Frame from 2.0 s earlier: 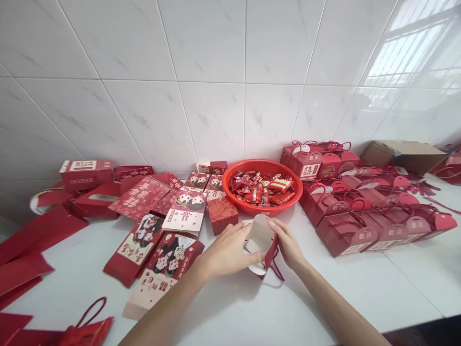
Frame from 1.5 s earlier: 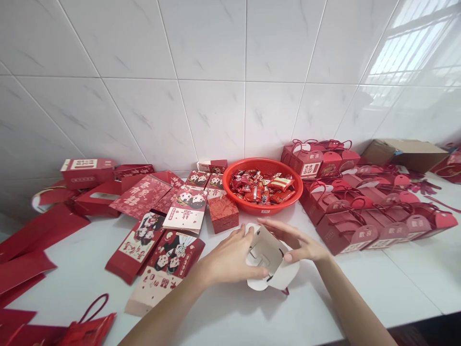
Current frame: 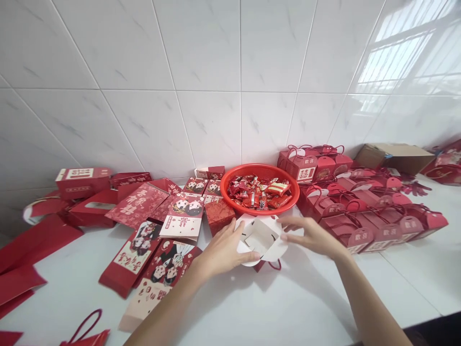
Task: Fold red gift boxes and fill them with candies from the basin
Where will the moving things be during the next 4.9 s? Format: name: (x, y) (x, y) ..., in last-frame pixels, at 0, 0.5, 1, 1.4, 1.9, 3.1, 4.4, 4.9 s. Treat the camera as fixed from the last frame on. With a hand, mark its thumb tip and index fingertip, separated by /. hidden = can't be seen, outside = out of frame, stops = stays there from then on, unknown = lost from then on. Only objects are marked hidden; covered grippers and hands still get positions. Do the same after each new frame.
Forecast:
red gift box with cord handle: (261, 242) (259, 245) (260, 244) (260, 244) (260, 244) (261, 245) (263, 258) (265, 260)
red wrapped candy bar: hidden (276, 192) (255, 243) (255, 243) (255, 243) (255, 243) hidden hidden
small red wrapped candy: hidden hidden hidden hidden (269, 182) (262, 208) hidden hidden
right hand: (278, 236)/(272, 221) (278, 200)/(273, 189) (261, 207)/(256, 200) (263, 208)/(261, 200) (273, 187)/(271, 186) (263, 214)/(260, 210) (265, 248)/(260, 227) (274, 234)/(269, 228)

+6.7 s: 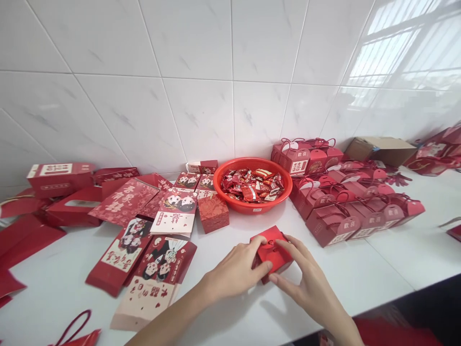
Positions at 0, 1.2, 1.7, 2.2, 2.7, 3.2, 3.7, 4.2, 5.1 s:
red gift box with cord handle: (272, 253) (430, 246) (418, 240) (404, 234) stops
gift bag with wedding couple print: (156, 278) (156, 278) (156, 278) (156, 278) (158, 284) (208, 270) (228, 258) (233, 250) (245, 228)
left hand: (272, 261)/(270, 251) (275, 315)/(287, 299) (271, 308)/(281, 290) (239, 248)/(247, 233) (182, 250)/(184, 241) (210, 234)/(190, 239) (232, 234)/(221, 245) (235, 220)/(239, 222) (245, 211)/(249, 210)
right hand: (273, 270)/(275, 242) (435, 241)/(444, 237) unknown

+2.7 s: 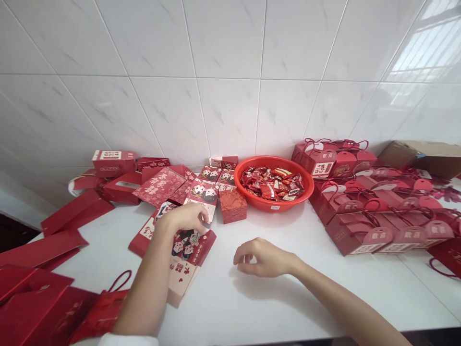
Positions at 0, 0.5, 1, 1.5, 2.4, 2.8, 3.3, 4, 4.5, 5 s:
gift bag with wedding couple print: (186, 258) (228, 253) (248, 244) (254, 237) (269, 219) stops
handful of wrapped candies: hidden hidden hidden hidden (279, 172) (277, 178) (275, 183) (291, 174) (286, 177) (287, 179)
left hand: (205, 233)/(206, 226) (230, 223)/(212, 224) (251, 225)/(239, 234) (256, 211)/(259, 215) (266, 204)/(269, 205) (270, 183)/(271, 171) (272, 176)/(269, 180) (275, 199)/(270, 202) (272, 202)/(277, 192) (270, 203)/(270, 201)
right hand: (242, 267)/(236, 269) (253, 251)/(258, 252) (263, 232)/(262, 233) (275, 182)/(272, 185) (281, 174)/(280, 173) (278, 175)/(274, 172) (274, 172)/(272, 186) (291, 165)/(289, 166) (294, 165)/(295, 167) (294, 165)/(295, 167)

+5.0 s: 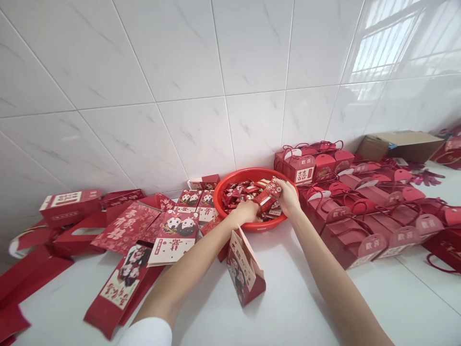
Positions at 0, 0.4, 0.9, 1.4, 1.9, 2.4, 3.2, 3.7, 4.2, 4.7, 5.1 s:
left hand: (257, 223)/(258, 220) (259, 217)/(257, 217) (253, 190)/(256, 190) (246, 195)/(254, 187) (255, 222)/(261, 218) (261, 217)/(265, 217) (265, 203)/(266, 205) (259, 219)/(270, 223) (258, 224)/(262, 226) (253, 226)/(263, 229) (256, 225)/(260, 225)

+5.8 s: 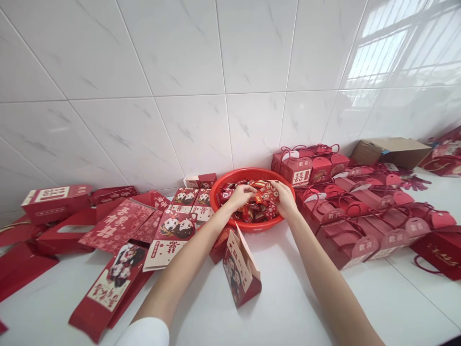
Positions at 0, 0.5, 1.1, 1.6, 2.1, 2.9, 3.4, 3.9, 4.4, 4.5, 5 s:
gift bag with wedding couple print: (241, 268) (241, 268) (241, 268) (241, 268) (241, 268) (241, 268) (241, 268) (241, 268) (241, 268) (241, 268) (257, 255)
handful of wrapped candies: (268, 196) (266, 196) (264, 197) (263, 196) (265, 192) (269, 193) (268, 192) (261, 191) (247, 205) (250, 205) (266, 207)
left hand: (254, 195)/(257, 194) (256, 191)/(258, 188) (254, 186)/(258, 188) (256, 186)/(260, 182) (249, 189)/(259, 189) (228, 199)/(239, 198) (243, 217)/(248, 211) (244, 196)/(242, 185) (238, 220)/(233, 209) (234, 233)/(230, 230) (248, 231)/(254, 229)
right hand: (268, 180)/(267, 182) (264, 182)/(263, 183) (263, 182)/(262, 183) (260, 185)/(262, 182) (267, 181)/(271, 183) (269, 180)/(272, 182) (268, 181)/(272, 183) (264, 180)/(265, 180) (248, 197)/(252, 193) (254, 198)/(258, 192) (264, 203)/(267, 195)

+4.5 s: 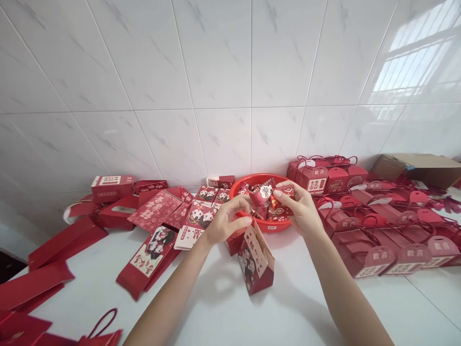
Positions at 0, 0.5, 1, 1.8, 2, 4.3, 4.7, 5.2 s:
gift bag with wedding couple print: (255, 259) (270, 250) (270, 250) (270, 251) (271, 250) hidden outside hidden
handful of wrapped candies: (270, 199) (284, 202) (275, 223) hidden hidden hidden hidden hidden
left hand: (256, 220)/(251, 219) (264, 225)/(269, 224) unknown
right hand: (274, 192)/(277, 189) (283, 197)/(285, 193) (273, 217)/(270, 216) (266, 213)/(266, 216) (273, 209)/(272, 211) unknown

